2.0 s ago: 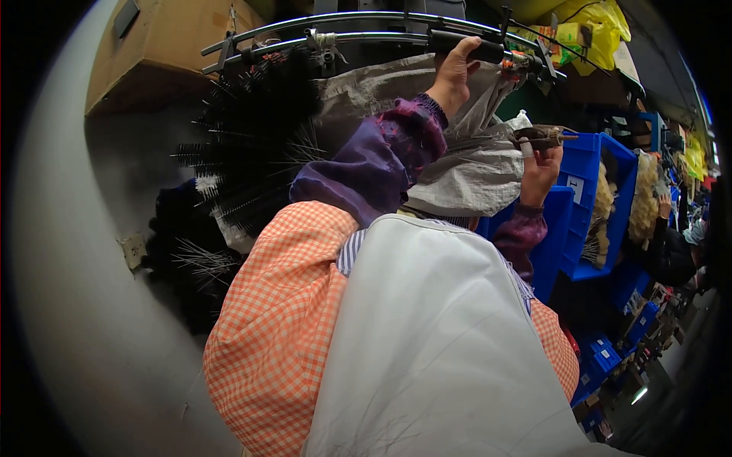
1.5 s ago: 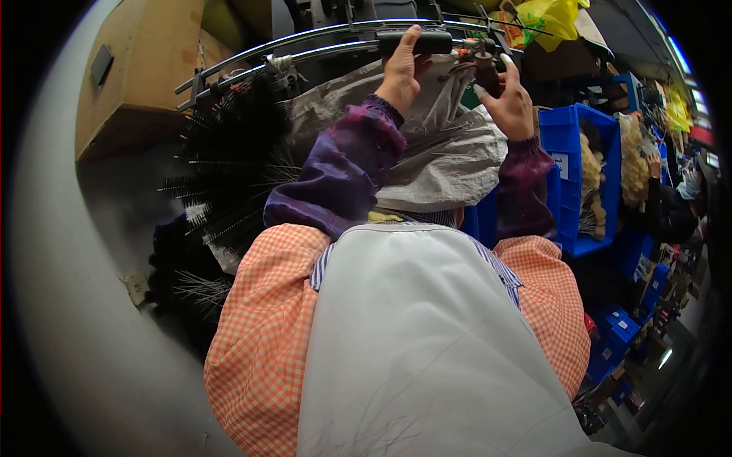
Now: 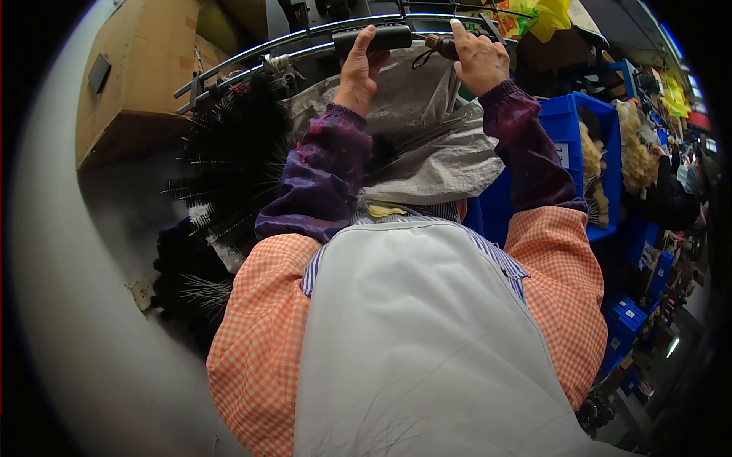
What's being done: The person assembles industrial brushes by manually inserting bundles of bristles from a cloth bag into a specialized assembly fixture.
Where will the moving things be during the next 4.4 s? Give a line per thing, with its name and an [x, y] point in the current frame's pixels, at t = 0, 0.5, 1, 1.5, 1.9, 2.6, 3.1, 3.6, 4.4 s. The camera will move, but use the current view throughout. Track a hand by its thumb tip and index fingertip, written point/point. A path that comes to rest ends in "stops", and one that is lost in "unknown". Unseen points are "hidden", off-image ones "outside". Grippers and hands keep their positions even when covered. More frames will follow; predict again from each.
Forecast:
black sliding fixture carriage: [372, 40] [337, 46] [329, 49] [362, 40] [415, 36] [426, 36] [424, 37] [420, 36] [384, 37]
brown pointed hand tool with loop: [445, 47] [412, 47] [404, 47] [448, 53] [491, 56] [436, 21] [429, 20] [419, 21] [377, 22]
left hand: [371, 31]/[369, 31] [333, 38]/[334, 37] [325, 40]/[326, 38] [364, 32]/[364, 33] [425, 30]/[415, 31] [443, 34]/[435, 33] [442, 31]/[439, 32] [440, 34]/[430, 29] [401, 31]/[388, 27]
right hand: [462, 58]/[455, 20] [431, 56]/[418, 19] [426, 53]/[409, 17] [460, 66]/[460, 30] [492, 71]/[505, 38] [454, 12]/outside [443, 7]/outside [430, 8]/outside [386, 7]/outside

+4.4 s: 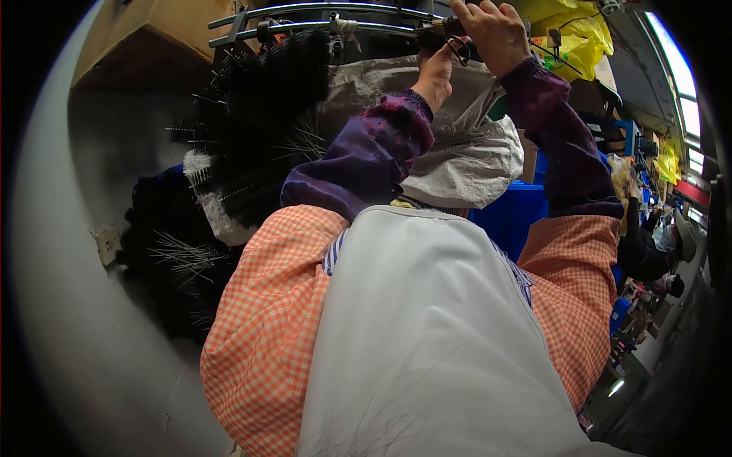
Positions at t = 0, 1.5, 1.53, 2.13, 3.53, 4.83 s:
black sliding fixture carriage: [444, 40] [460, 43] [453, 41] [473, 49] [405, 34] [476, 54]
brown pointed hand tool with loop: [455, 26] [542, 95] [542, 99] [552, 134] [531, 144] [541, 143]
left hand: [463, 41]/[450, 32] [464, 49]/[459, 45] [454, 48]/[451, 44] [472, 54]/[464, 48] [409, 45]/[405, 26] [472, 62]/[465, 48]
right hand: [469, 17]/outside [534, 101]/[548, 86] [532, 105]/[546, 90] [540, 140]/[559, 128] [522, 150]/[538, 137] [531, 150]/[546, 139]

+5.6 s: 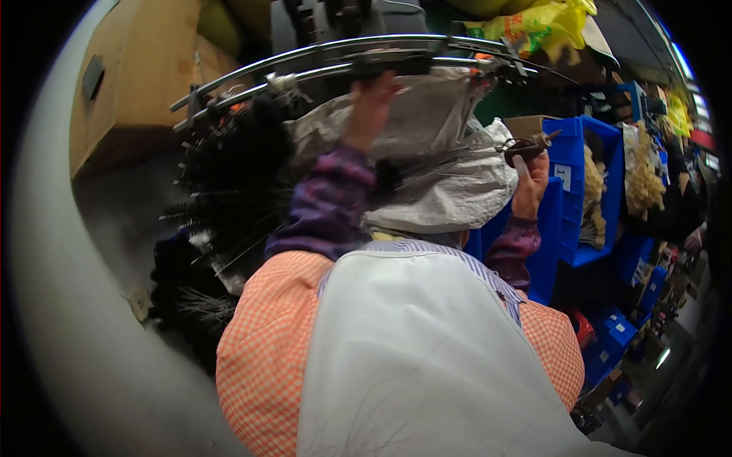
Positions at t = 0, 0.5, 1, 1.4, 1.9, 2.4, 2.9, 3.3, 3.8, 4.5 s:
black sliding fixture carriage: [390, 63] [399, 61] [384, 63] [412, 62] [401, 60] [407, 61] [407, 58] [409, 58] [403, 60] [396, 53]
brown pointed hand tool with loop: [526, 147] [525, 151] [503, 138] [479, 135] [465, 95] [442, 112] [316, 99] stops
left hand: [393, 88]/[388, 74] [395, 74]/[389, 61] [381, 76]/[373, 62] [409, 74]/[400, 50] [397, 73]/[389, 50] [398, 70]/[398, 63] [403, 68]/[397, 63] [404, 67]/[399, 66] [400, 71]/[389, 70] [386, 62]/[386, 62]
right hand: [515, 158]/[533, 140] [513, 160]/[531, 143] [491, 147]/[511, 129] [463, 147]/[487, 121] [449, 110]/[473, 86] [430, 126]/[463, 95] [326, 109]/[323, 86] [321, 107]/[322, 79] [327, 129]/[331, 97] [517, 180]/[540, 181]

